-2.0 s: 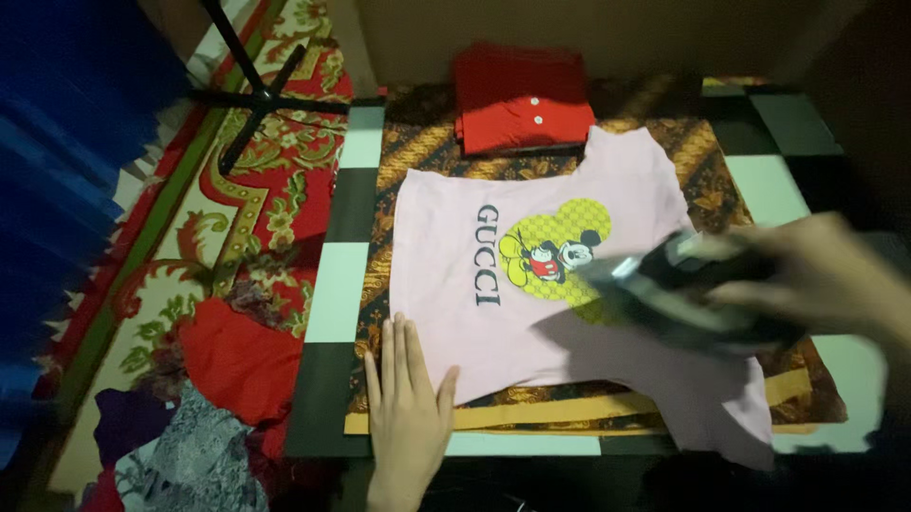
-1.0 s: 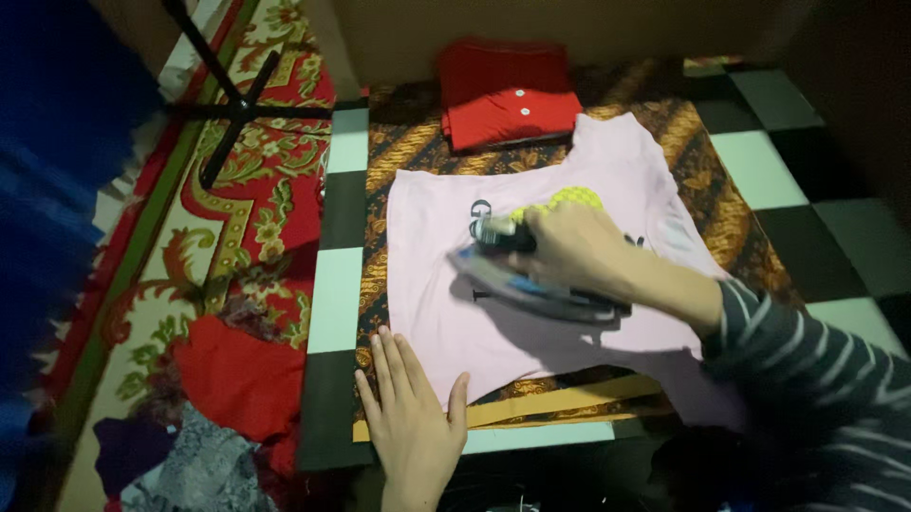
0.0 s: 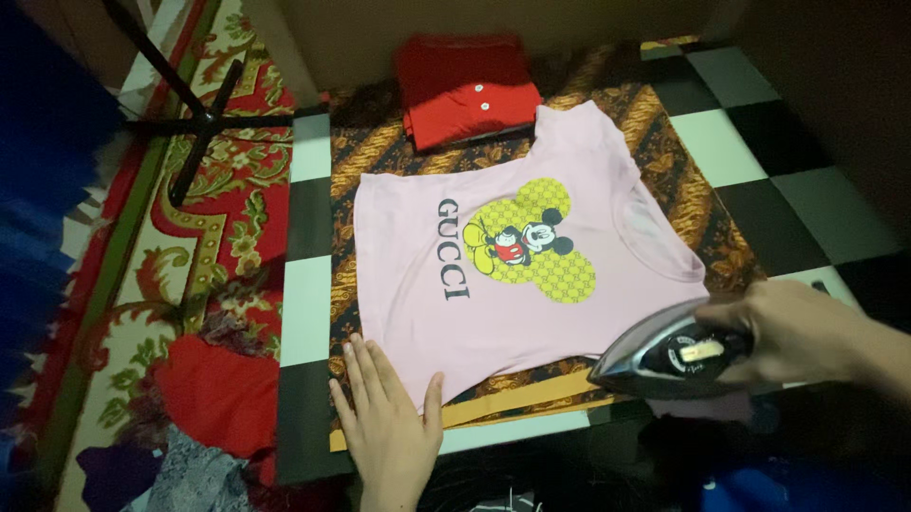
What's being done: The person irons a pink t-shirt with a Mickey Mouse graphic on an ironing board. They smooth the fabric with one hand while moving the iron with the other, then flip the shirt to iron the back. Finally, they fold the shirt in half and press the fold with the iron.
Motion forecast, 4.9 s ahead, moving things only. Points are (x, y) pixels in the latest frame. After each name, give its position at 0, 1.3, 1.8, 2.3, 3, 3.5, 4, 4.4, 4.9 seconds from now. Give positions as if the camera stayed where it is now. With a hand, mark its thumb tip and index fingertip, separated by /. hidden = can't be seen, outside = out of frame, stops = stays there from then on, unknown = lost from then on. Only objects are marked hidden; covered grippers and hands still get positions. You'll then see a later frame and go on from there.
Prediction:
black and silver clothes iron: (686, 356) (470, 318) (456, 269) (433, 190) (445, 297) (545, 265) (524, 223) (457, 186) (452, 190)
left hand: (435, 377)/(365, 344) (439, 377)/(353, 348) (438, 376)/(355, 347) (439, 377)/(363, 350) (437, 378)/(340, 355) (486, 341)/(431, 303) (492, 346)/(434, 308) stops
right hand: (710, 370)/(694, 317) (451, 317)/(458, 270) (434, 274)/(434, 239) (397, 180)/(425, 155) (432, 307)/(437, 283) (511, 261)/(535, 229) (498, 229)/(513, 194) (423, 196)/(455, 158) (414, 185)/(449, 162)

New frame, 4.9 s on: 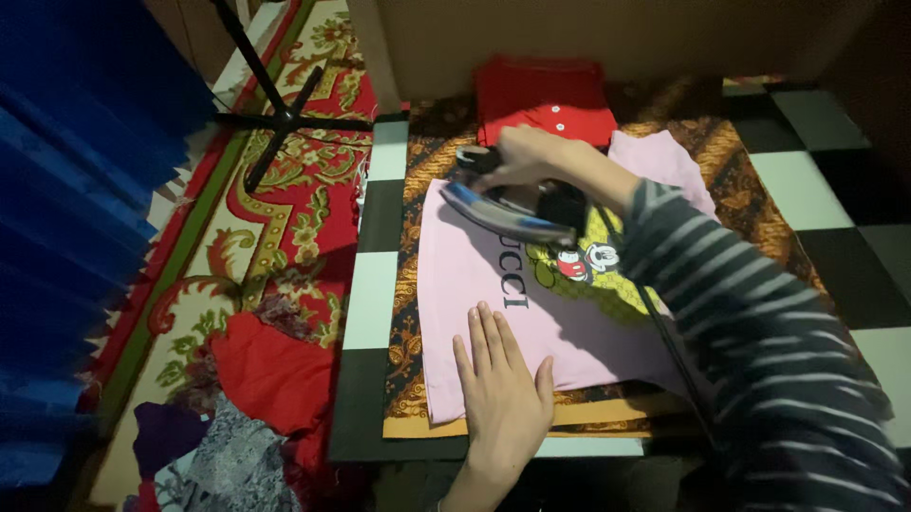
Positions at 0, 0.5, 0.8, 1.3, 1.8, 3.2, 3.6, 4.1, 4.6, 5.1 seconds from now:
black and silver clothes iron: (515, 201) (644, 229) (555, 295) (639, 362) (676, 217) (525, 205) (558, 226) (685, 200) (651, 223) (664, 200)
left hand: (547, 358)/(491, 313) (514, 376)/(467, 329) (424, 389)/(404, 342) (523, 364)/(506, 310) (569, 361)/(539, 309) (573, 363)/(539, 311) stops
right hand: (481, 191)/(515, 174) (609, 216)/(614, 195) (541, 305)/(536, 272) (624, 365)/(627, 326) (654, 181)/(691, 174) (496, 202)/(516, 172) (523, 218)/(543, 189) (655, 151)/(687, 140) (628, 173)/(659, 171) (646, 155)/(677, 152)

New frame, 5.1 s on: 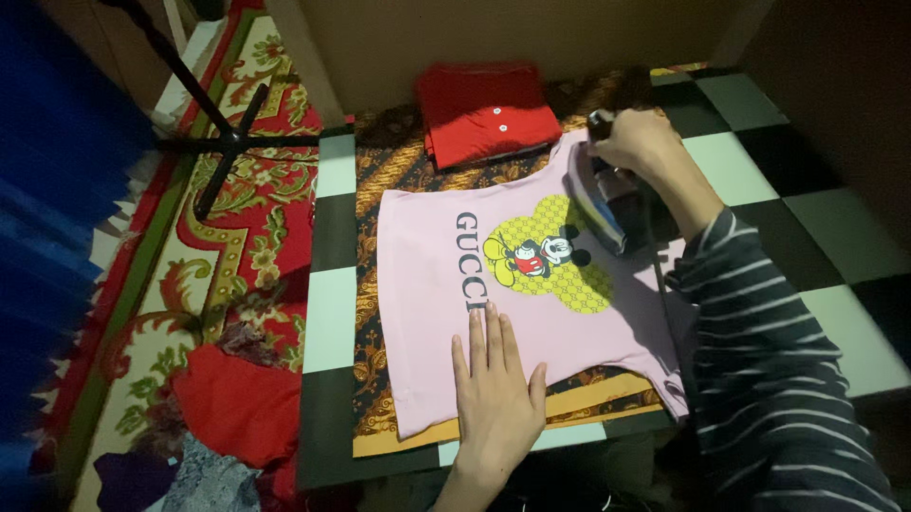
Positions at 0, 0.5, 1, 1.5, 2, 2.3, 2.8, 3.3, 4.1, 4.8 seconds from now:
black and silver clothes iron: (615, 189) (649, 216) (528, 354) (594, 323) (469, 254) (458, 253) (582, 357) (561, 248) (530, 207) (486, 215)
left hand: (540, 366)/(498, 318) (541, 367)/(494, 318) (439, 404)/(394, 367) (426, 414)/(380, 378) (423, 422)/(372, 386) (429, 422)/(372, 386) (463, 416)/(368, 377) (528, 377)/(485, 330) stops
right hand: (593, 148)/(622, 143) (626, 184)/(648, 179) (535, 356)/(515, 312) (596, 341)/(572, 297) (436, 247)/(460, 216) (437, 256)/(449, 226) (575, 369)/(574, 325) (535, 232)/(562, 202) (496, 206)/(521, 176) (450, 201)/(480, 177)

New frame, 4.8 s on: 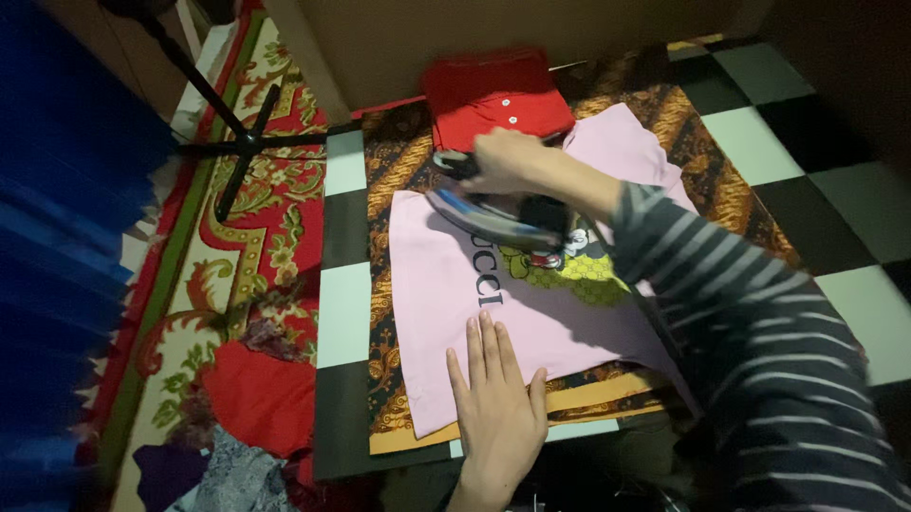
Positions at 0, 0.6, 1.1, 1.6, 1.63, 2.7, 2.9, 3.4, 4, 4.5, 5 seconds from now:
black and silver clothes iron: (498, 206) (593, 183) (637, 305) (651, 342) (658, 337) (577, 301) (551, 244) (542, 225) (499, 199) (589, 188) (597, 308)
left hand: (541, 370)/(494, 324) (529, 383)/(496, 344) (491, 360)/(445, 319) (488, 364)/(444, 321) (487, 364)/(443, 321) (487, 367)/(441, 323) (492, 366)/(444, 324) (493, 365)/(442, 325) (493, 368)/(443, 327) (493, 370)/(443, 330) (454, 394)/(415, 350)
right hand: (462, 193)/(491, 168) (555, 176)/(576, 151) (646, 315)/(632, 257) (675, 359)/(650, 297) (679, 356)/(656, 294) (560, 309)/(585, 267) (512, 236)/(542, 200) (516, 230)/(520, 180) (469, 199)/(497, 164) (568, 196)/(568, 150) (596, 324)/(571, 276)

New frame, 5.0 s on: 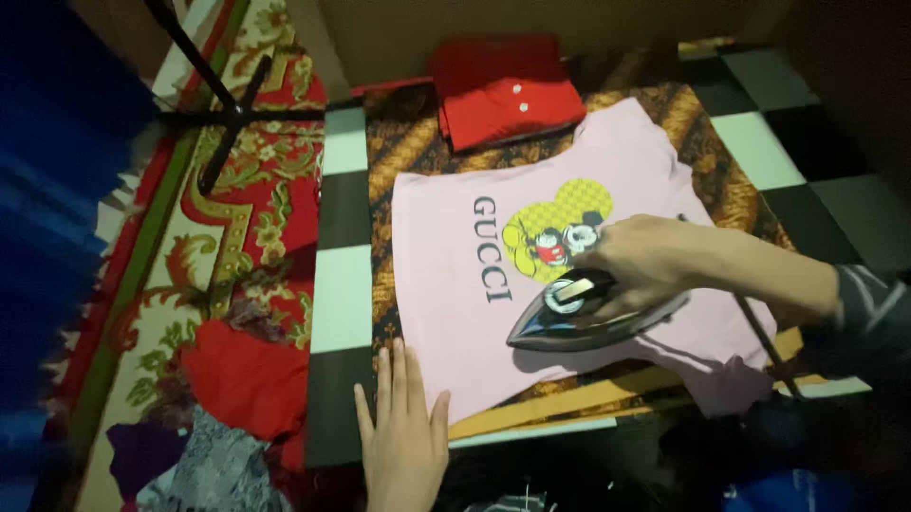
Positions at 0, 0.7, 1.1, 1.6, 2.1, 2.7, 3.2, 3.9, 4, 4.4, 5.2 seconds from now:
black and silver clothes iron: (595, 313) (675, 335) (680, 341) (644, 280) (688, 312) (488, 382) (492, 373) (536, 343) (500, 349) (570, 328) (533, 313)
left hand: (446, 396)/(407, 349) (434, 398)/(400, 351) (521, 375)/(484, 324) (540, 374)/(497, 322) (468, 426)/(440, 373) (404, 440)/(350, 390) (408, 442)/(357, 384) (435, 398)/(375, 360) (437, 398)/(372, 361) (440, 393)/(373, 359) (444, 389)/(380, 357)
right hand: (594, 330)/(570, 280) (675, 347)/(674, 296) (687, 345)/(698, 313) (626, 279)/(622, 237) (689, 323)/(702, 292) (502, 401)/(493, 345) (505, 388)/(500, 332) (534, 359)/(537, 309) (501, 370)/(504, 315) (560, 345)/(563, 290) (520, 335)/(540, 293)

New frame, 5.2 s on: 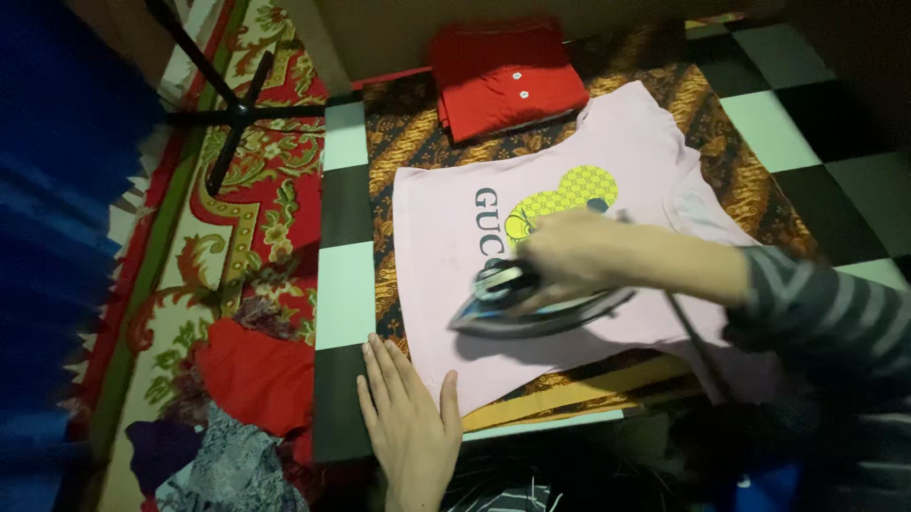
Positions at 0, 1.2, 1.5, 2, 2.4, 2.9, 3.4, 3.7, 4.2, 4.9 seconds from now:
black and silver clothes iron: (538, 299) (572, 260) (472, 239) (595, 177) (629, 266) (665, 287) (722, 303) (672, 356) (740, 352) (786, 352)
left hand: (449, 375)/(385, 344) (493, 353)/(419, 328) (494, 351)/(418, 327) (489, 351)/(417, 327) (493, 350)/(444, 312) (491, 349)/(440, 309) (487, 346)/(438, 307) (484, 346)/(435, 305) (487, 350)/(436, 307) (490, 351)/(447, 307)
right hand: (525, 320)/(545, 278) (550, 270)/(569, 227) (451, 249)/(478, 209) (560, 172)/(588, 146) (626, 278)/(627, 233) (654, 292)/(661, 246) (718, 313)/(729, 282) (720, 388)/(697, 343) (769, 369)/(742, 324) (798, 369)/(806, 327)

